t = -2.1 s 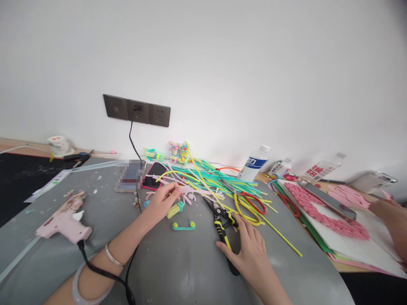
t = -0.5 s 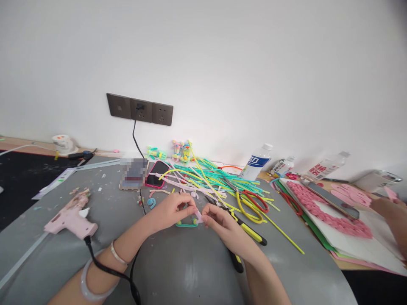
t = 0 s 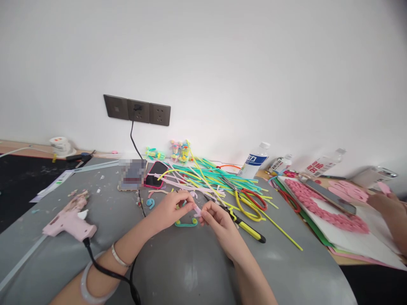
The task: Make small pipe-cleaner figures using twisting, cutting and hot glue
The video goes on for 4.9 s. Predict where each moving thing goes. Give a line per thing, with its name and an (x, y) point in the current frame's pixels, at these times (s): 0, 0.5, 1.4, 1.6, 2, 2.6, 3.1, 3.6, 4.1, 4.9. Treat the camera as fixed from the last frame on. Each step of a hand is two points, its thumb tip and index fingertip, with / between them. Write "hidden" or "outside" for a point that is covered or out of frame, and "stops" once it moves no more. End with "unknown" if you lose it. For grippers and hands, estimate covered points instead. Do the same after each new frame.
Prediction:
black and yellow pliers: (230, 221) (230, 221) (226, 219) (235, 227) (229, 218) (220, 214) (222, 217) (223, 220) stops
short pink pipe-cleaner piece: (198, 210) (195, 207) (194, 202) (193, 199) (191, 195) (191, 200) (192, 203) (193, 205) (192, 210) (193, 207)
left hand: (195, 203)/(192, 211) (193, 200)/(191, 209) (191, 197)/(190, 206) (192, 193)/(187, 203) (189, 188)/(183, 198) (191, 191)/(183, 204) (192, 193)/(184, 205) (192, 195)/(185, 207) stops
right hand: (201, 209)/(203, 217) (200, 206)/(202, 216) (232, 242)/(236, 215) (246, 249)/(241, 226) (234, 231)/(234, 213) (222, 219)/(223, 204) (224, 223)/(226, 208) (228, 227)/(226, 211) (230, 230)/(226, 212) (226, 228)/(225, 212)

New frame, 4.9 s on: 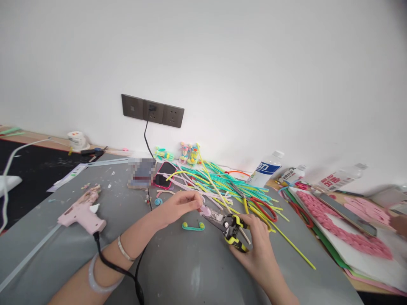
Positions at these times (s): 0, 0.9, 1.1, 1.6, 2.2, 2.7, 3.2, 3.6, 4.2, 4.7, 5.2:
black and yellow pliers: (231, 228) (231, 229) (230, 230) (229, 234) (229, 237) (228, 237) (227, 234) (223, 234) (222, 234) (221, 233) (220, 231)
short pink pipe-cleaner piece: (205, 210) (207, 209) (207, 211) (207, 215) (206, 215) (207, 210) (205, 208) (203, 207) (199, 206) (201, 202) (201, 200)
left hand: (207, 200)/(195, 210) (206, 205)/(194, 218) (207, 209)/(191, 218) (203, 214)/(189, 223) (202, 214)/(187, 224) (205, 211)/(194, 230) (207, 210)/(205, 227) (204, 204)/(203, 223) (198, 193)/(196, 212) (204, 203)/(201, 219) (201, 202)/(197, 219)
right hand: (234, 236)/(234, 219) (234, 240)/(233, 222) (234, 242)/(232, 223) (232, 246)/(229, 226) (230, 247)/(227, 230) (228, 247)/(228, 229) (227, 245)/(228, 230) (224, 248)/(223, 233) (223, 250)/(221, 236) stops

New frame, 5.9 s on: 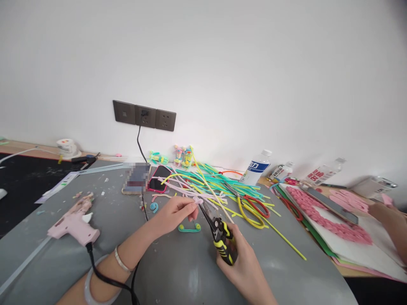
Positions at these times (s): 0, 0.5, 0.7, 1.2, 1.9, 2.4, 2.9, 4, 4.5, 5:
black and yellow pliers: (220, 232) (221, 229) (228, 228) (226, 239) (225, 241) (223, 240) (237, 233) (240, 217) stops
short pink pipe-cleaner piece: (197, 201) (195, 201) (184, 186) (197, 208) (199, 212) (199, 208) (192, 196) (197, 201) (196, 198) (194, 194)
left hand: (197, 204)/(192, 220) (191, 203)/(190, 217) (184, 190)/(182, 205) (197, 208)/(186, 228) (199, 216)/(187, 235) (201, 212)/(194, 233) (192, 196)/(185, 214) (196, 202)/(189, 217) (194, 200)/(188, 214) (192, 195)/(190, 208)
right hand: (223, 253)/(219, 228) (225, 251)/(224, 227) (229, 250)/(230, 225) (231, 261)/(224, 228) (233, 265)/(221, 237) (227, 263)/(221, 243) (233, 251)/(234, 228) (218, 197)/(206, 205) (201, 190)/(198, 194) (199, 193)/(199, 192)

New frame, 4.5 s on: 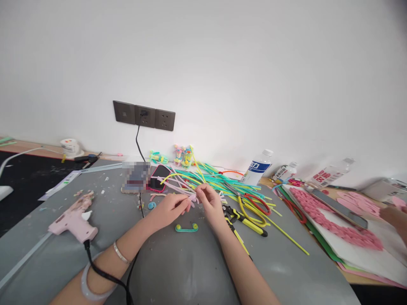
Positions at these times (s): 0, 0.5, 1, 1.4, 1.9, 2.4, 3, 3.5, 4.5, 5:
short pink pipe-cleaner piece: (193, 197) (191, 193) (187, 190) (187, 192) (187, 195) (188, 194) (191, 200) stops
left hand: (191, 199)/(185, 213) (189, 194)/(187, 207) (192, 192)/(190, 203) (191, 196)/(190, 204) (192, 198)/(186, 208) (189, 192)/(184, 201) (196, 202)/(193, 214) (195, 201)/(193, 214) (193, 197)/(188, 209) (193, 198)/(190, 209)
right hand: (198, 189)/(196, 193) (196, 192)/(196, 191) (189, 200)/(189, 190) (189, 199)/(190, 193) (187, 201)/(189, 197) (191, 196)/(190, 194) (196, 196)/(193, 197) stops

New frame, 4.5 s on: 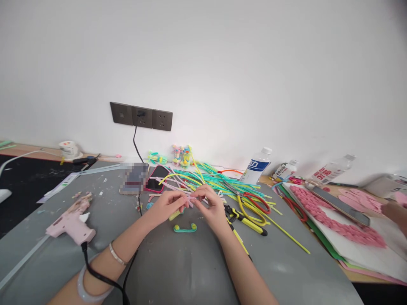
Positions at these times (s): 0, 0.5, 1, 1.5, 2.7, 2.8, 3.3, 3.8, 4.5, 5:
short pink pipe-cleaner piece: (189, 199) (189, 199) (190, 199) (192, 198) (190, 195) (190, 197) (184, 195) (187, 195) (186, 201) (193, 215)
left hand: (191, 197)/(187, 209) (191, 198)/(189, 210) (191, 198)/(191, 212) (192, 198)/(194, 213) (186, 193)/(187, 196) (188, 197)/(187, 199) (180, 192)/(178, 198) (182, 196)/(180, 197) (185, 203)/(183, 200) (179, 192)/(181, 196)
right hand: (192, 198)/(190, 198) (193, 197)/(191, 199) (196, 196)/(192, 198) (197, 196)/(194, 198) (196, 194)/(193, 197) (195, 196)/(192, 198) (189, 202)/(185, 197) (197, 203)/(190, 197) (189, 198)/(188, 201) (198, 203)/(198, 209)

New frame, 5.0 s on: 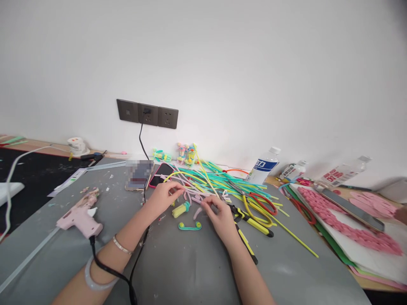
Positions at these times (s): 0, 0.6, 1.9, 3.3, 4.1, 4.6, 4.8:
short pink pipe-cleaner piece: (198, 213) (194, 221) stops
yellow pipe-cleaner roll with teal end: (181, 209) (181, 209) (181, 209) (183, 206) (185, 191) (185, 192) (186, 194)
left hand: (184, 190)/(185, 194) (181, 188)/(179, 193) (178, 189)/(175, 195) (187, 212)/(184, 206) (190, 194)/(184, 182) (191, 193)/(190, 184) (191, 194)/(190, 185)
right hand: (203, 201)/(203, 207) (206, 209)/(201, 211) (192, 226)/(190, 228) (203, 216)/(200, 216) (205, 215)/(202, 212) stops

